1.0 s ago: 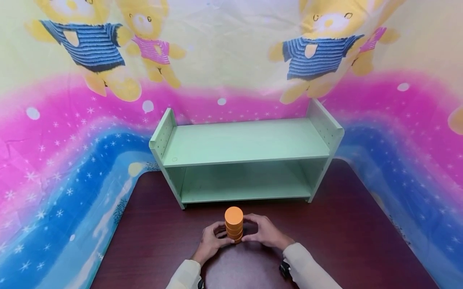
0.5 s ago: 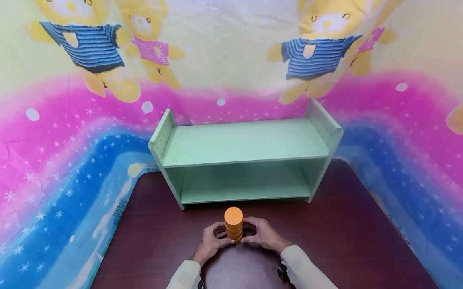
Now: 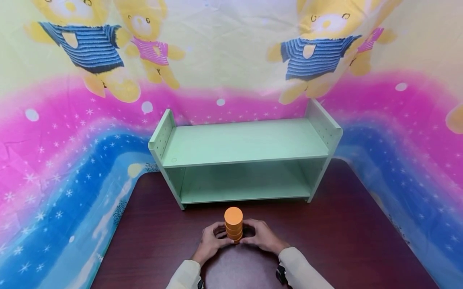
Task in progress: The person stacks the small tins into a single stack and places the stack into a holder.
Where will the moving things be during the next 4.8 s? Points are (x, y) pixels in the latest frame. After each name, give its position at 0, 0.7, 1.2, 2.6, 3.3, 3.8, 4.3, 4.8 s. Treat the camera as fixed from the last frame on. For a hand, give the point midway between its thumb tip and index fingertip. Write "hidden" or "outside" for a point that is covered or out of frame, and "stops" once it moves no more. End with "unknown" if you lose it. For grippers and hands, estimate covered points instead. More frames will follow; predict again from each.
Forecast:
stack of orange tins: (234, 226) (234, 225) (234, 225) (235, 221) (236, 216) (239, 210) (240, 205) (241, 197)
left hand: (234, 233) (233, 234) (233, 234) (235, 231) (236, 226) (238, 222) (240, 217) (241, 211)
right hand: (240, 233) (239, 233) (237, 233) (239, 231) (240, 226) (243, 222) (244, 217) (245, 210)

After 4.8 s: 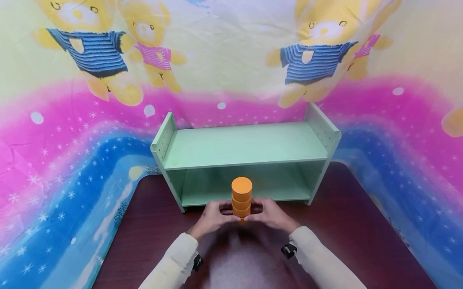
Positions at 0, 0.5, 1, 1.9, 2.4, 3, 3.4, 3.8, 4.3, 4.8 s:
stack of orange tins: (242, 199) (241, 191) (241, 184) (242, 171) (241, 163) (241, 147) (240, 138) (241, 133) (242, 131) (242, 129)
left hand: (241, 213) (240, 205) (240, 198) (241, 187) (241, 180) (240, 165) (241, 156) (242, 150) (243, 146) (243, 143)
right hand: (245, 212) (245, 204) (246, 198) (246, 187) (247, 180) (246, 165) (246, 156) (246, 150) (246, 146) (247, 144)

